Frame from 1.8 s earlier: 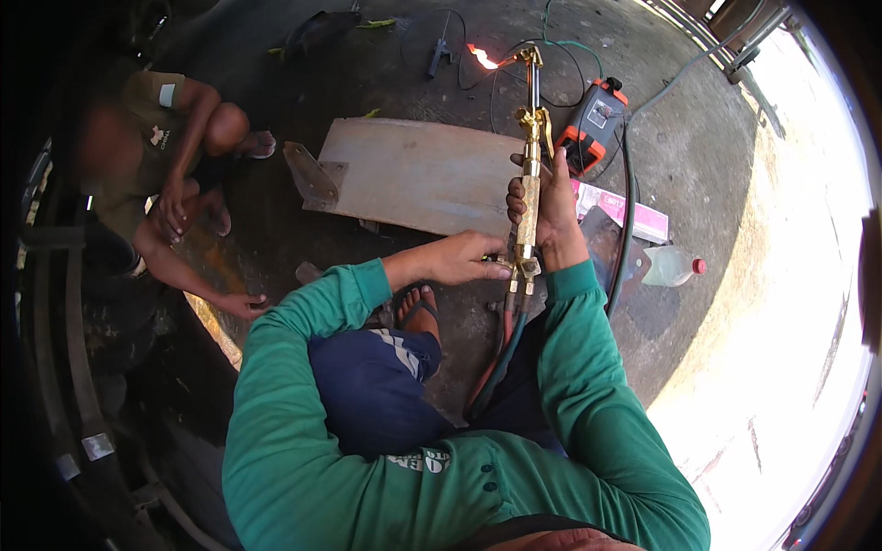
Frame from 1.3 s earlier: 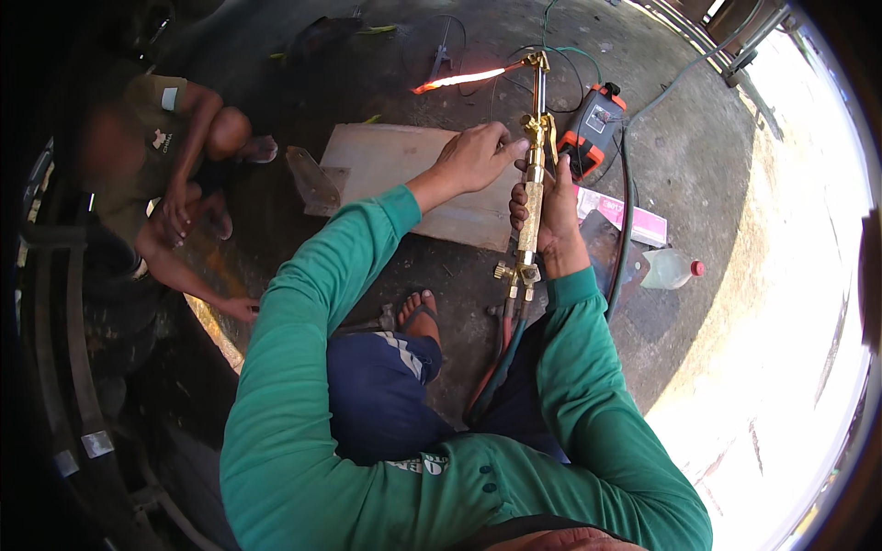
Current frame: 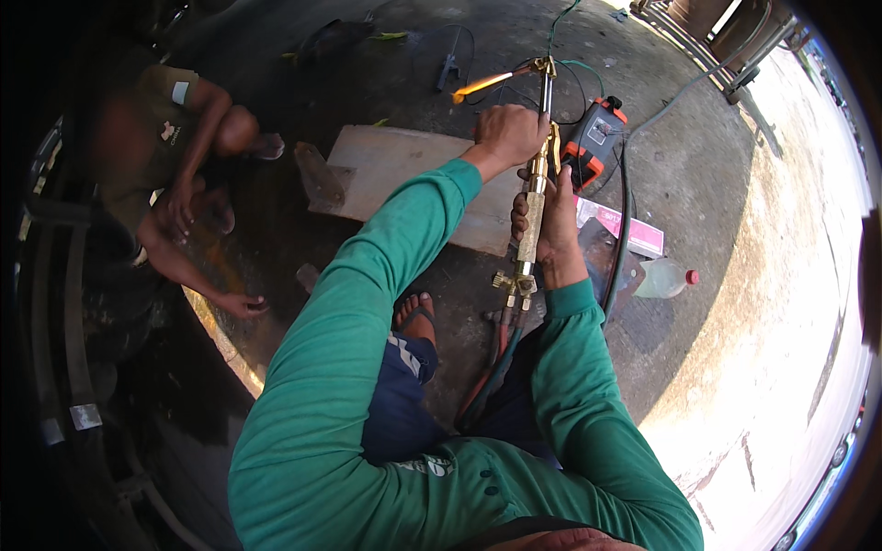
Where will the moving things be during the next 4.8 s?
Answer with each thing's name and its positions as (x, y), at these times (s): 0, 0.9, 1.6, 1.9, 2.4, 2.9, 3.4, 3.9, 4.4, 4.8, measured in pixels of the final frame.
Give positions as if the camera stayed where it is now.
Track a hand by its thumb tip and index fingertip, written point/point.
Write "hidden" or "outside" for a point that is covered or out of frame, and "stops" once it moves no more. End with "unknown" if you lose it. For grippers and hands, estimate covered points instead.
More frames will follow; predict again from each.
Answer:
left hand: (548, 119)/(530, 130) (551, 120)/(527, 133) (505, 270)/(498, 265) (520, 274)/(502, 287) (516, 244)/(486, 239) (500, 288)/(489, 273) (532, 137)/(510, 128) (538, 126)/(512, 132) stops

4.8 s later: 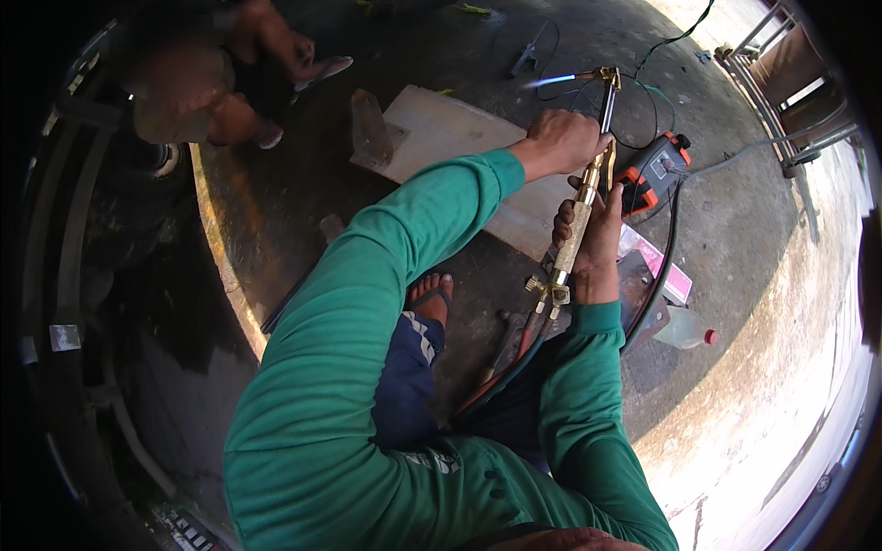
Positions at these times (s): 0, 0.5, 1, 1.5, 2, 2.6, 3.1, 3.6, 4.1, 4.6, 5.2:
brass cutting torch: (588, 186) (590, 186) (575, 184) (580, 184) (571, 205) (567, 181) (553, 179) (544, 186) (546, 184) (517, 181) (462, 200)
left hand: (611, 139)/(581, 141) (609, 140)/(582, 140) (562, 160)/(544, 142) (459, 227)/(464, 216) (495, 252)/(492, 245) (467, 234)/(470, 225) (369, 325)/(362, 269) (450, 242)/(452, 229) (462, 256)/(463, 239) (478, 199)/(486, 187) (445, 183)/(478, 191)
right hand: (623, 185)/(572, 184) (623, 185)/(572, 181) (599, 174)/(560, 182) (560, 213)/(566, 194) (552, 235)/(559, 214) (546, 220)/(556, 205) (530, 212)/(542, 190) (521, 226)/(531, 193) (524, 222)/(533, 198) (548, 186)/(508, 192) (466, 191)/(459, 219)

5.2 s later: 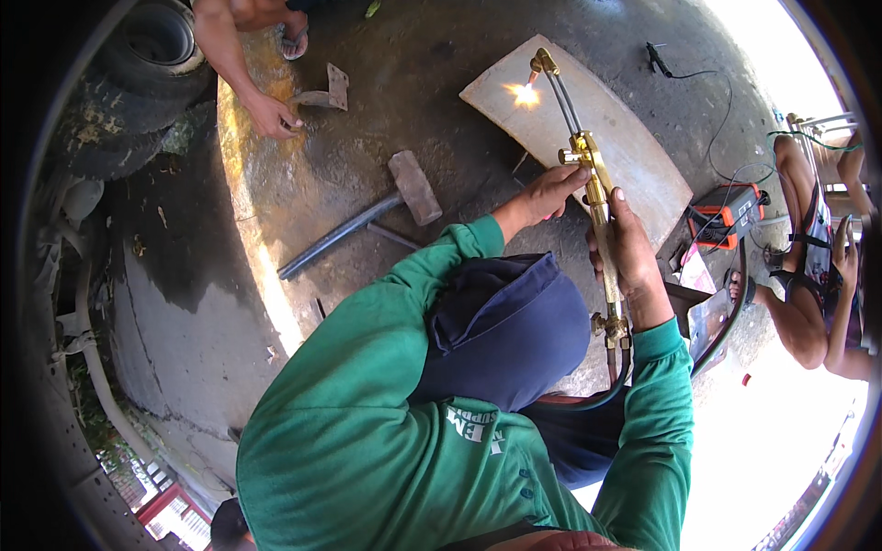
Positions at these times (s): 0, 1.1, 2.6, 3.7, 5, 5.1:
brass cutting torch: (595, 190) (584, 184) (583, 181) (585, 180) (615, 181) (608, 183)
left hand: (585, 166)/(597, 181) (574, 150)/(588, 176) (574, 151)/(588, 176) (572, 154)/(588, 167) (563, 142)/(580, 161) (566, 141)/(582, 158)

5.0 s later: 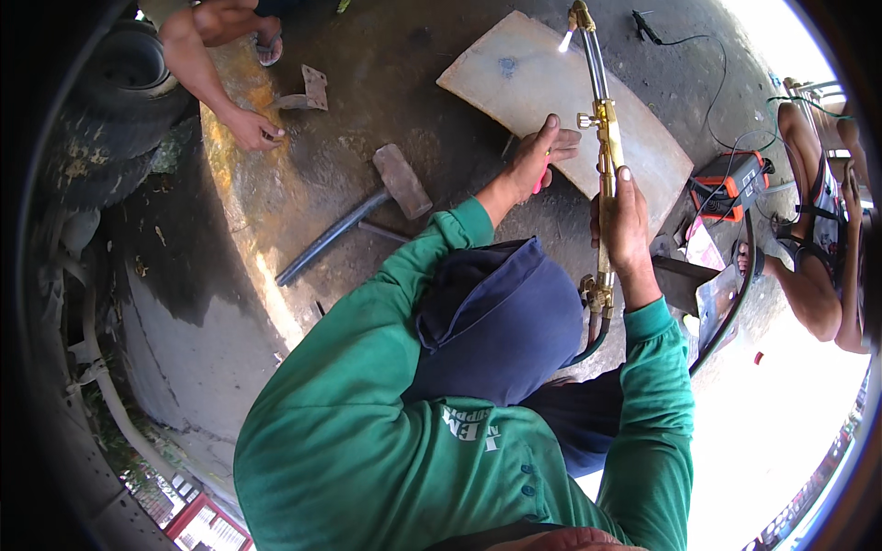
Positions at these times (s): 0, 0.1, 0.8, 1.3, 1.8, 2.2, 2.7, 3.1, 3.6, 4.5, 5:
brass cutting torch: (608, 154) (601, 156) (615, 157) (627, 166) (668, 171) (690, 181) (697, 192) (698, 198) (681, 186) (680, 188) (676, 194)
rusty metal bracket with holes: (309, 92) (309, 92) (309, 92) (309, 92) (309, 92) (309, 92) (309, 92) (310, 94) (315, 91) (417, 38) (464, 53)
left hand: (549, 117)/(571, 135) (552, 116)/(573, 131) (572, 122)/(601, 149) (587, 132)/(616, 170) (574, 211)/(572, 216) (453, 276)/(464, 277) (286, 104)/(282, 91) (280, 98)/(283, 99) (294, 90)/(296, 91) (401, 7)/(421, 8) (476, 28)/(476, 30)
right hand: (627, 168)/(599, 181) (619, 167)/(595, 181) (619, 184)/(617, 174) (626, 195)/(632, 185) (676, 210)/(659, 194) (698, 224)/(676, 203) (703, 235)/(675, 228) (705, 238)/(674, 237) (693, 220)/(663, 213) (686, 220)/(660, 213) (686, 222)/(658, 223)

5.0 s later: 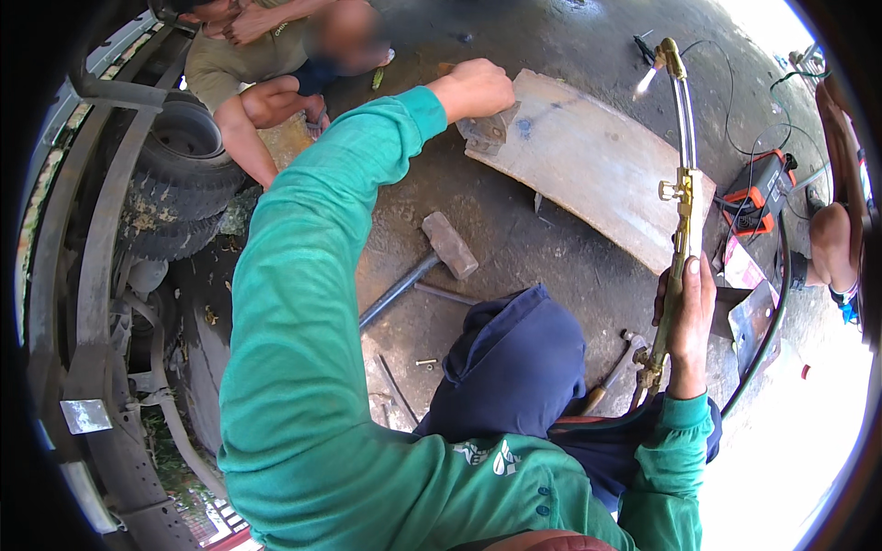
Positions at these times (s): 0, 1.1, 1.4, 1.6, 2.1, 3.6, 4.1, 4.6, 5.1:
rusty metal bracket with holes: (485, 124) (497, 111) (502, 114) (504, 119) (502, 120) (508, 121) (505, 121) (502, 120) (494, 126)
left hand: (489, 100)/(490, 101) (483, 92)/(481, 78) (487, 95)/(486, 79) (488, 101)/(487, 86) (485, 103)/(484, 89) (490, 103)/(489, 90) (489, 103)/(487, 88) (487, 103)/(485, 89) (477, 111)/(476, 96)
right hand: (695, 256)/(674, 261) (693, 258)/(674, 245) (691, 253)/(673, 243) stops

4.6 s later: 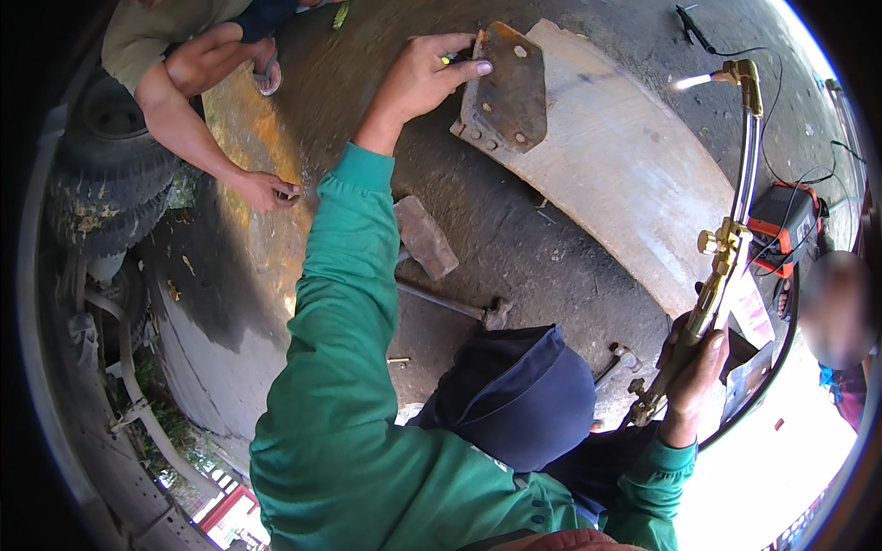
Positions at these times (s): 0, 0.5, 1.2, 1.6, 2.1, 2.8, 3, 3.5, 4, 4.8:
brass cutting torch: (721, 275) (723, 287) (718, 295) (711, 296) (713, 295) (715, 293) (714, 291) (714, 292) (721, 291) (723, 294)
rusty metal bracket with holes: (507, 90) (496, 98) (480, 103) (478, 105) (479, 105) (482, 104) (482, 104) (481, 103) (487, 102) (491, 99)
left hand: (490, 66)/(487, 44) (472, 75)/(472, 53) (458, 95)/(446, 87) (462, 92)/(442, 90) (462, 93)/(447, 89) (462, 92)/(452, 86) stops
right hand: (725, 333)/(702, 289) (724, 343)/(702, 295) (721, 354)/(701, 305) (716, 354)/(697, 307) (717, 354)/(697, 306) (719, 354)/(697, 303) (720, 352)/(698, 303) (720, 353)/(698, 302) (723, 357)/(702, 304) (724, 360)/(702, 304)

